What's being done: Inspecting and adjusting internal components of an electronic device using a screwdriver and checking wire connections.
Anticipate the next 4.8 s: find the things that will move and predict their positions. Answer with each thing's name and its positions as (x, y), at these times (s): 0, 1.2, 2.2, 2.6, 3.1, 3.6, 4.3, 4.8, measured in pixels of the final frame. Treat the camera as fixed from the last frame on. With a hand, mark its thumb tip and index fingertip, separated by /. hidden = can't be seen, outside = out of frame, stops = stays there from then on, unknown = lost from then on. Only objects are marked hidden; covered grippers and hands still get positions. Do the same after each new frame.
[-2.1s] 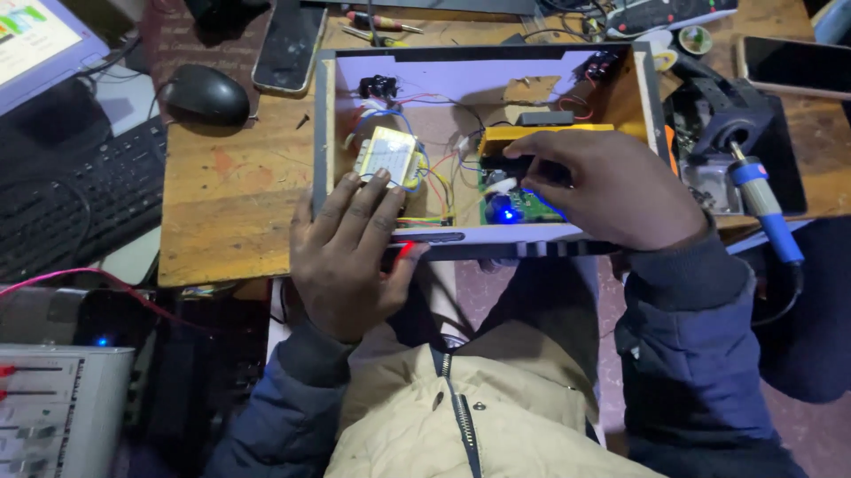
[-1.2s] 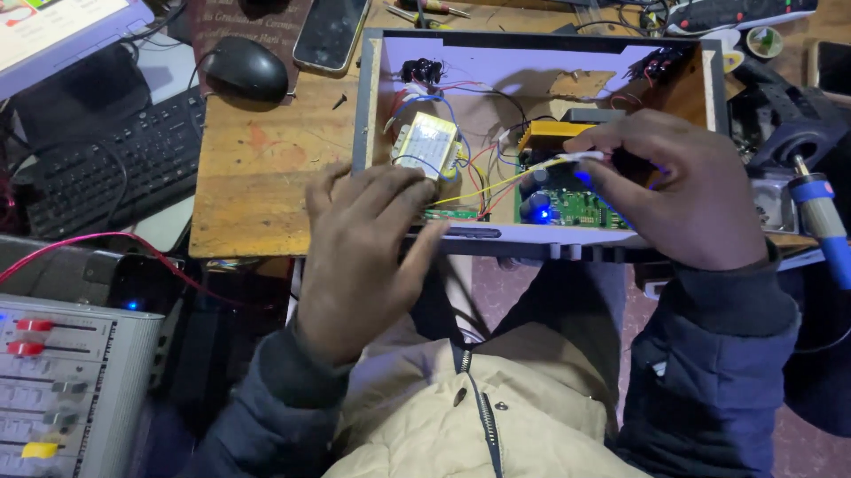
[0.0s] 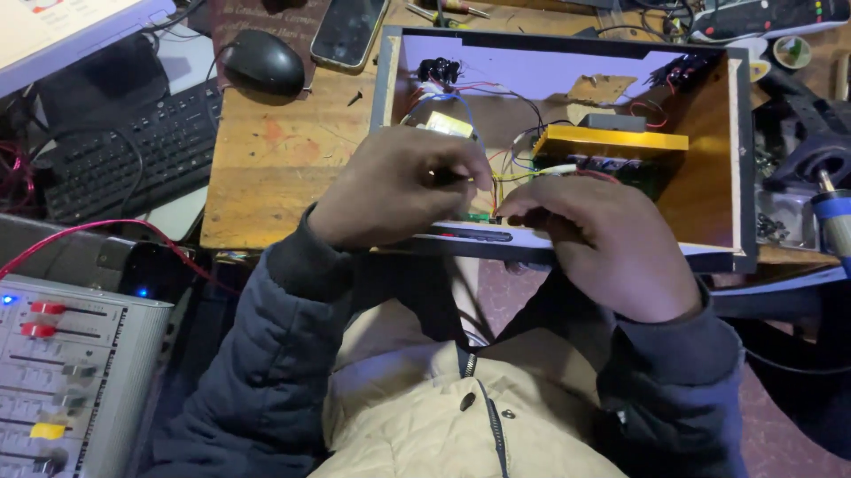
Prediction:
left hand: (463, 187)/(481, 186) (447, 166)/(461, 175) (457, 181)/(473, 166) (452, 182)/(467, 178) (416, 139)/(460, 115) (442, 135)/(458, 84) (438, 150)/(464, 121) (415, 239)/(413, 198)
right hand: (562, 227)/(506, 217) (561, 228)/(498, 217) (562, 223)/(498, 217) (564, 226)/(497, 218) (565, 225)/(501, 219) (563, 225)/(501, 218) (573, 233)/(504, 217) (620, 217)/(568, 193)

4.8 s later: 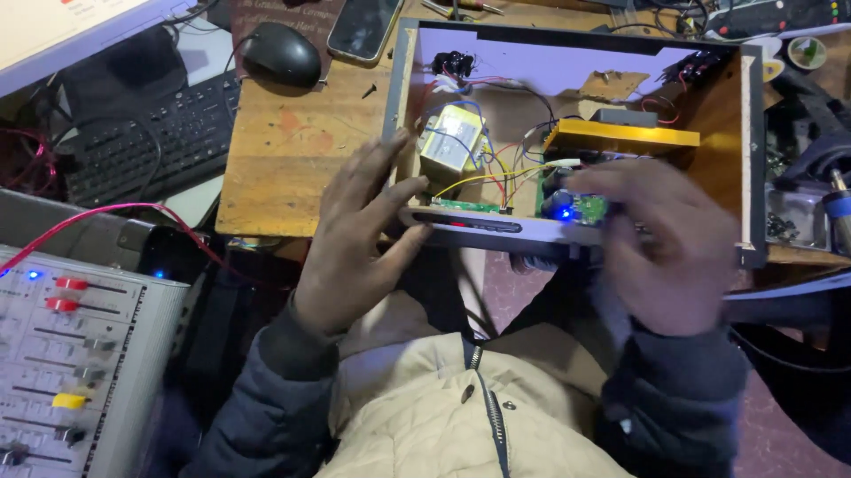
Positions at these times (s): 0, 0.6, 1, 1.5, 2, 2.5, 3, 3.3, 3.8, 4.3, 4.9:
open wooden amplifier case: (574, 141) (569, 142) (565, 142) (556, 139) (560, 139) stops
left hand: (427, 227)/(427, 186) (422, 227)/(421, 192) (432, 224)/(421, 193) (437, 221)/(426, 196) (437, 220)/(424, 194) (437, 220)/(423, 193) (436, 218)/(422, 192) (438, 219)/(421, 193) (429, 218)/(419, 194) (408, 233)/(417, 194) (408, 230)/(417, 194)
right hand: (630, 207)/(580, 183) (751, 217)/(776, 168) (750, 197)/(764, 156) (760, 187)/(771, 143) (772, 184)/(779, 144) (775, 185)/(780, 143) (775, 189)/(779, 145) stops

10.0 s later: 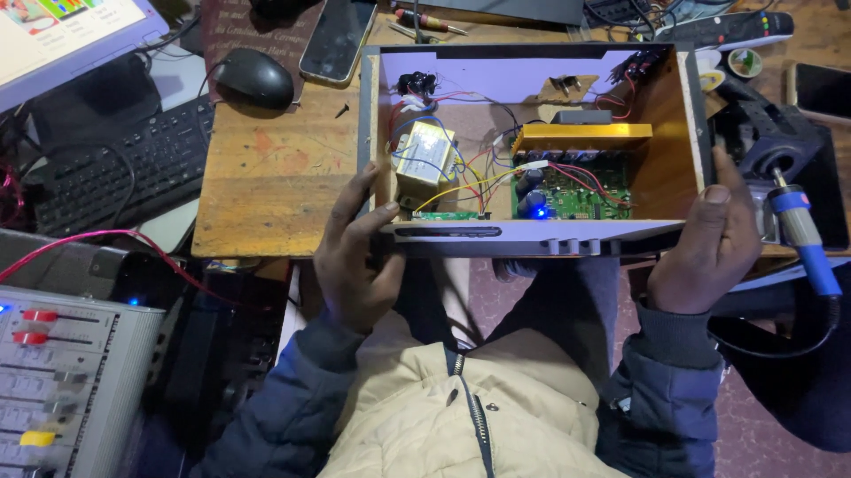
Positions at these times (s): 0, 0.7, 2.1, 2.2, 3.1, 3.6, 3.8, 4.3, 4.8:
open wooden amplifier case: (533, 149) (536, 133) (529, 135) (531, 135) (518, 152) (473, 184) (477, 182) (510, 149) (506, 145)
screwdriver with translucent amber handle: hidden hidden hidden hidden hidden (668, 179) (686, 176) (736, 169) (788, 133)
left hand: (392, 243)/(394, 210) (416, 160)/(395, 93) (379, 135)/(414, 97) (377, 139)/(411, 92) (402, 130)/(422, 104) (364, 162)/(375, 136) (364, 159)/(377, 133) (384, 121)/(395, 111) (381, 121)/(394, 102)
right hand: (722, 189)/(727, 148) (718, 185)/(727, 132) (632, 155)/(600, 135) (646, 163)/(599, 122) (791, 113)/(760, 99) (709, 161)/(693, 148) (662, 170)/(645, 155) (724, 177)/(722, 130) (801, 149)/outside

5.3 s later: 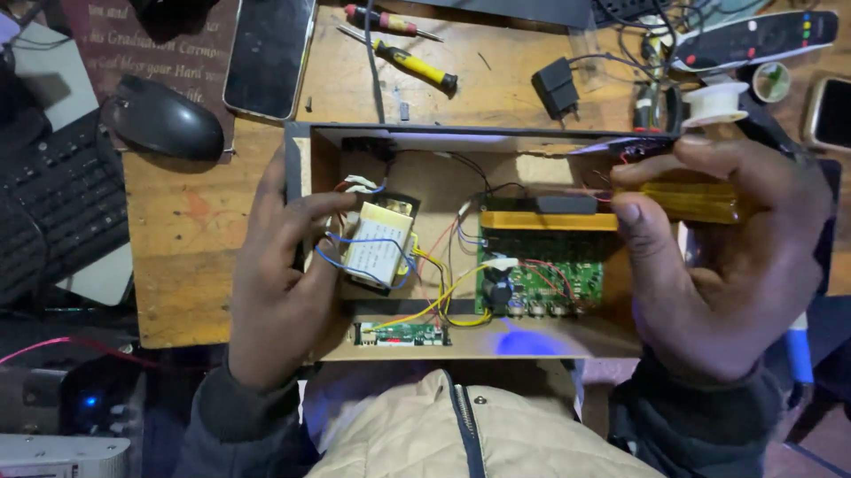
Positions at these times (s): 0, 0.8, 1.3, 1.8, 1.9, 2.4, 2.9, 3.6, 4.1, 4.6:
screwdriver with translucent amber handle: (636, 198) (560, 192) (525, 209) (535, 218) (530, 215) (539, 220) (523, 221) (847, 315) (703, 287) (707, 289)
left hand: (343, 227)/(354, 205) (335, 226)/(354, 201) (345, 245)/(358, 210) (376, 273)/(376, 209) (376, 273)/(374, 211) (377, 273)/(366, 238) (380, 273)/(372, 233) (385, 269)/(376, 227) stops
right hand: (629, 189)/(700, 151) (549, 192)/(590, 160) (515, 215)/(519, 181) (518, 215)/(523, 174) (534, 224)/(515, 184) (531, 222)/(530, 180) (508, 220)/(513, 177) (837, 273)/outside (680, 275)/(733, 269) (688, 275)/(742, 265)

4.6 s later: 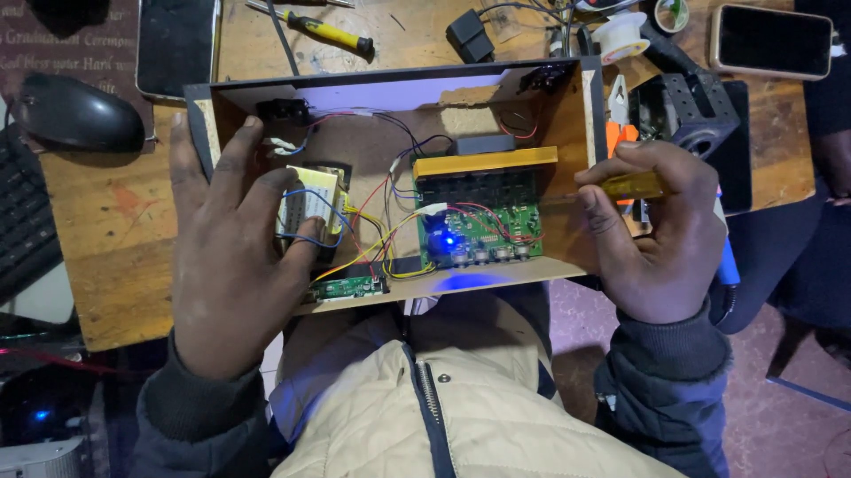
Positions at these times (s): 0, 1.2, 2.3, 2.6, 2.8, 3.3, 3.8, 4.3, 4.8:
open wooden amplifier case: (402, 186) (401, 186) (400, 180) (400, 180) (403, 180) (407, 177) (411, 181) (424, 180) (432, 181)
screwdriver with translucent amber handle: (605, 190) (602, 202) (604, 202) (593, 201) (603, 199) (543, 230) (489, 258) (502, 252) (499, 242)
yellow and red wires with white taped joint: (432, 208) (432, 208) (432, 208) (432, 208) (432, 208) (432, 208) (437, 251) (459, 238) (440, 225)
left hand: (311, 221)/(291, 184) (313, 218)/(289, 188) (309, 218)/(290, 183) (310, 219)/(291, 185) (307, 218)/(290, 186) (299, 218)/(287, 185) (292, 218)/(287, 183) (254, 237)/(276, 180) (303, 300)/(326, 277)
right hand: (592, 184)/(631, 161) (583, 205)/(617, 205) (611, 208)/(613, 184) (612, 236)/(592, 190) (605, 211)/(600, 183) (530, 236)/(515, 196) (457, 279)/(435, 237) (463, 242)/(458, 235) (462, 226)/(457, 217)

